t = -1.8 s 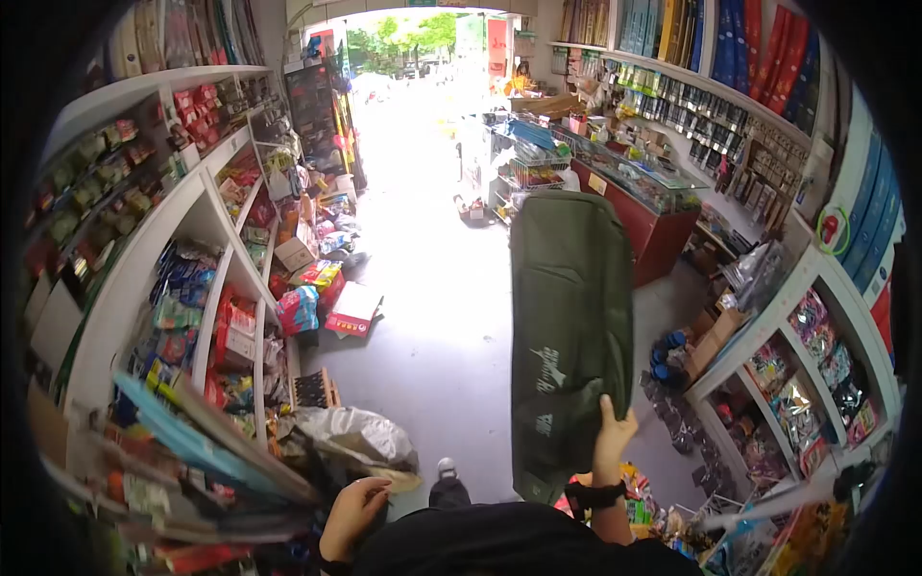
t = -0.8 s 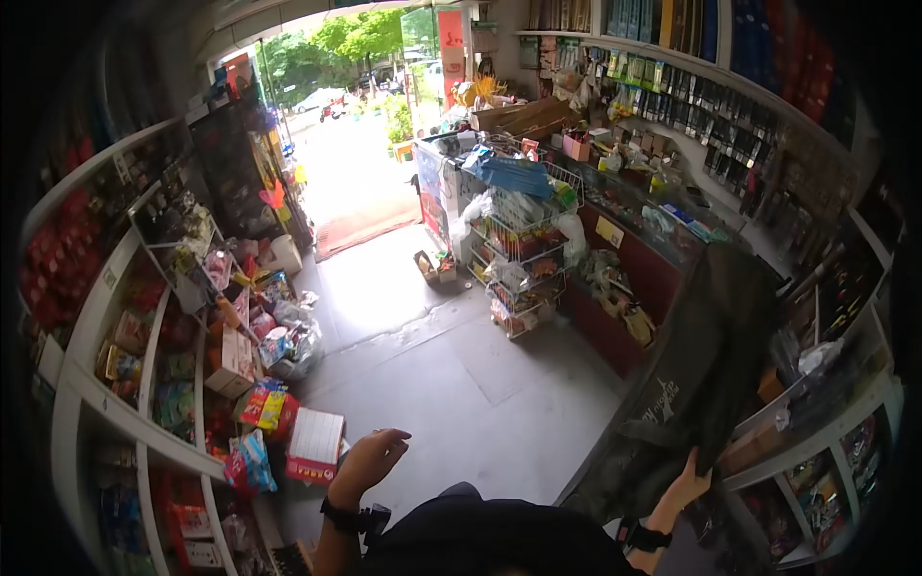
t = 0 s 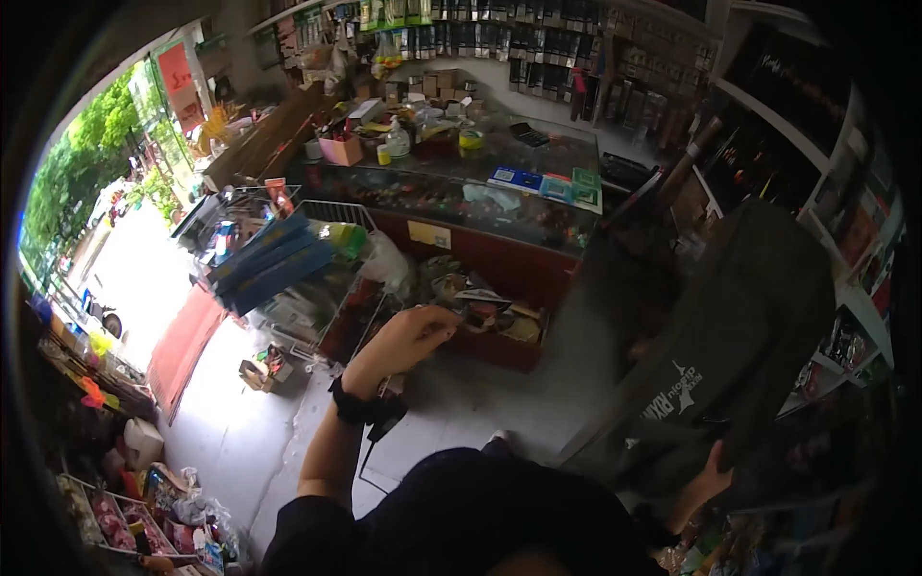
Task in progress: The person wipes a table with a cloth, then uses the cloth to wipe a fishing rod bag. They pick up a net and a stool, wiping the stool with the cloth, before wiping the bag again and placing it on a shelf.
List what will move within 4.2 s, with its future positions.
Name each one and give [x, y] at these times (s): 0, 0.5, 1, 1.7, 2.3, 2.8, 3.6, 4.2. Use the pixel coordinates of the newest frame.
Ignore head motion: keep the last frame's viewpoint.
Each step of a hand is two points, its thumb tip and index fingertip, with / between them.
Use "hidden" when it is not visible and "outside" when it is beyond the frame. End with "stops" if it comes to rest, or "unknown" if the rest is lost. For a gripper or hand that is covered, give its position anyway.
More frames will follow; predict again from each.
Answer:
olive green fishing rod bag: [713, 360] [717, 314] [766, 338] outside hidden hidden hidden hidden
dark red cloth: [432, 148] [432, 148] [480, 144] [830, 494] hidden hidden hidden hidden
left hand: [446, 335]/[455, 322] [471, 178]/[471, 172] [484, 135]/[488, 131] [820, 491]/[838, 474] unknown
right hand: [721, 444]/[724, 440] [706, 386]/[711, 394] [744, 353]/[743, 385] outside unknown

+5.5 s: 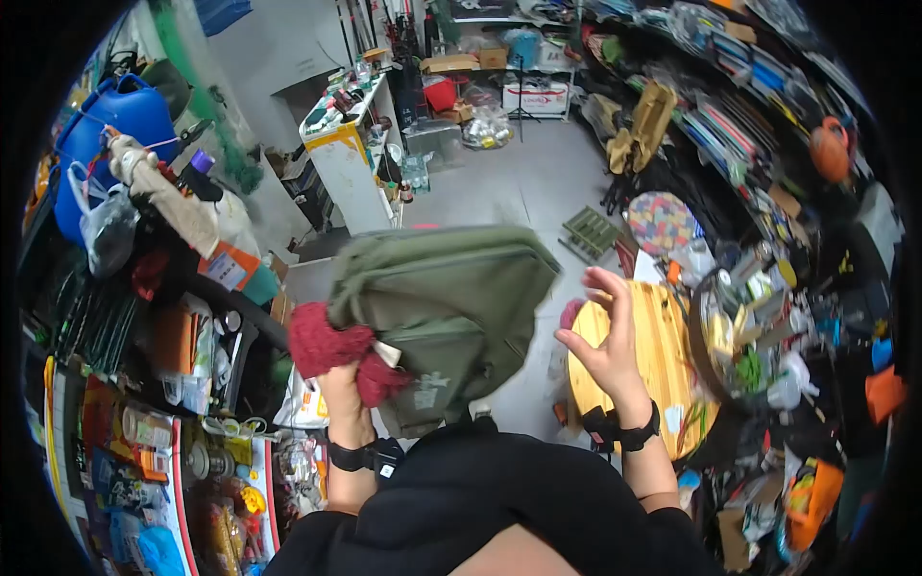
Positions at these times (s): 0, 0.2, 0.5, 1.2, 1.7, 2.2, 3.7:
olive green fishing rod bag: [439, 320] [486, 196] [515, 123] [498, 89] [482, 112] [520, 135] [511, 193]
dark red cloth: [340, 350] [393, 212] [452, 134] [433, 107] [475, 198] [666, 239] [635, 385]
left hand: [357, 345]/[337, 318] [416, 213]/[399, 189] [465, 130]/[454, 119] [423, 101]/[423, 102] [468, 192]/[470, 198] [664, 242]/[662, 246] [637, 376]/[631, 384]
right hand: [556, 336]/[591, 274] [548, 224]/[562, 177] [544, 128]/[545, 120] [516, 87]/[515, 84] [491, 96]/[488, 97] [505, 94]/[496, 100] [502, 135]/[488, 137]

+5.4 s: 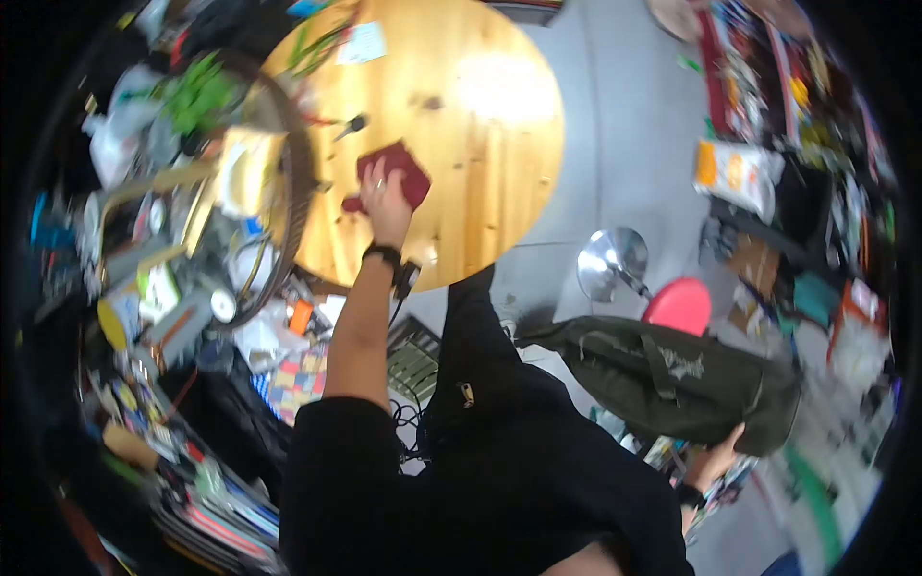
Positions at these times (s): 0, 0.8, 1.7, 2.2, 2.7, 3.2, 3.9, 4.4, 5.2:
olive green fishing rod bag: [677, 380] [720, 503] [692, 551] [683, 551] [687, 525] [699, 573] [688, 567] [680, 575] [683, 567]
dark red cloth: [393, 176] [776, 536] [693, 572] [689, 572] outside outside outside outside [679, 564]
left hand: [397, 184]/[401, 175] [768, 523]/[778, 535] [681, 569]/outside [681, 575]/[684, 573] [709, 569]/outside outside outside outside outside/[704, 574]
right hand: [735, 427]/[723, 431] [732, 517]/[734, 513] [682, 561]/[688, 560] [668, 574]/[670, 564] [680, 558]/[682, 549] outside outside outside [674, 574]/[681, 568]

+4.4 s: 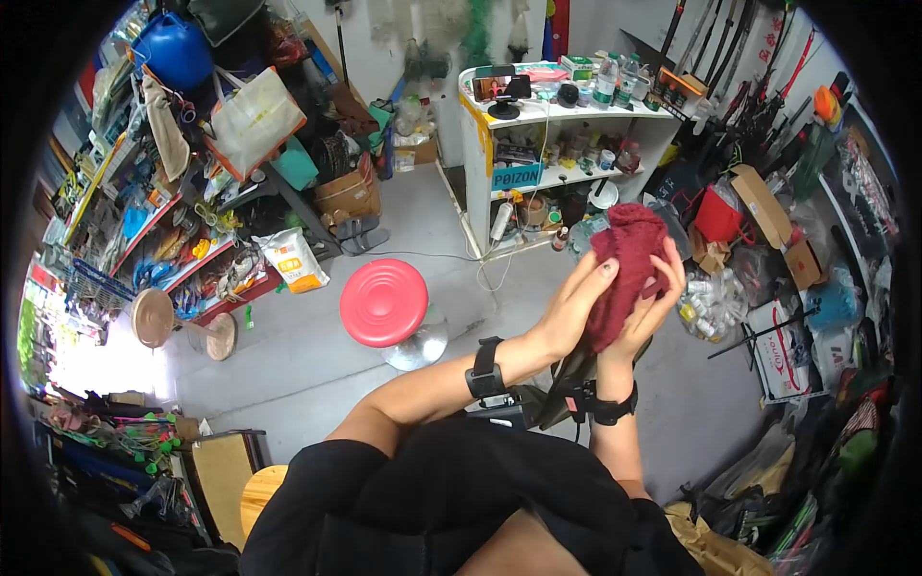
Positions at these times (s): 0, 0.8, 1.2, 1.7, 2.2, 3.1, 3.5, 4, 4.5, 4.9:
olive green fishing rod bag: [576, 367] [569, 349] [584, 255] [509, 259] [383, 263] [342, 286] hidden hidden hidden [95, 312]
dark red cloth: [627, 271] [618, 289] [535, 376] [485, 392] [363, 337] [307, 334] [135, 335] [64, 367] [83, 365] [94, 343]
left hand: [604, 258]/[624, 248] [621, 307]/[606, 226] [571, 280]/[576, 198] [498, 288]/[494, 213] [315, 264]/[300, 214] [179, 336]/[179, 324] [129, 339]/[128, 335] [66, 372]/[63, 375] [83, 368]/[84, 368] [92, 347]/[94, 341]
right hand: [650, 280]/[656, 257] [646, 283]/[635, 265] [533, 364]/[552, 362] [475, 349]/[494, 352] [359, 309]/[374, 315] [303, 315]/[314, 317] [133, 323]/[138, 328] [58, 356]/[58, 359] [82, 357]/[84, 359] [93, 334]/[95, 335]

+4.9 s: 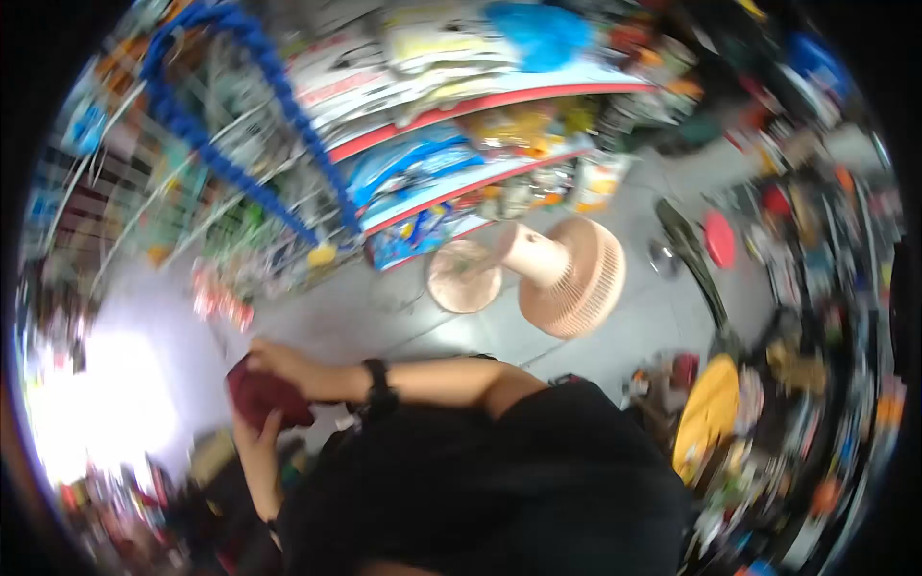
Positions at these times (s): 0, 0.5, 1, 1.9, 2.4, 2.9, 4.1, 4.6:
dark red cloth: [268, 393] [161, 439] [86, 453] [59, 411] [61, 372] [49, 378] hidden hidden
left hand: [275, 411]/[256, 385] [156, 450]/[141, 426] [90, 459]/[88, 453] [60, 456]/[62, 453] unknown
right hand: [252, 363]/[255, 360] [152, 416]/[146, 404] [82, 451]/[84, 449] [55, 410]/[59, 409] [59, 373]/[63, 370] [47, 378]/[50, 376] unknown

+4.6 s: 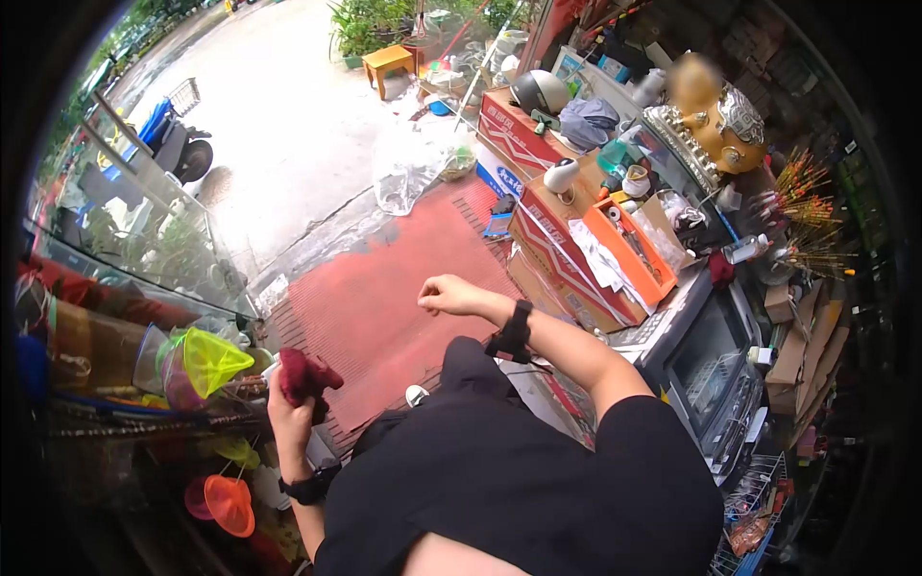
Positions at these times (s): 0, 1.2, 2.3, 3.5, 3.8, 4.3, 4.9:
dark red cloth: [304, 379] [346, 182] outside outside outside outside outside
small blue net with striped handle: [500, 220] [502, 209] outside outside outside outside outside
left hand: [310, 399]/[295, 364] [349, 192]/[329, 184] outside outside outside outside unknown
right hand: [419, 301]/[421, 300] [520, 144]/[523, 145] outside outside outside outside outside

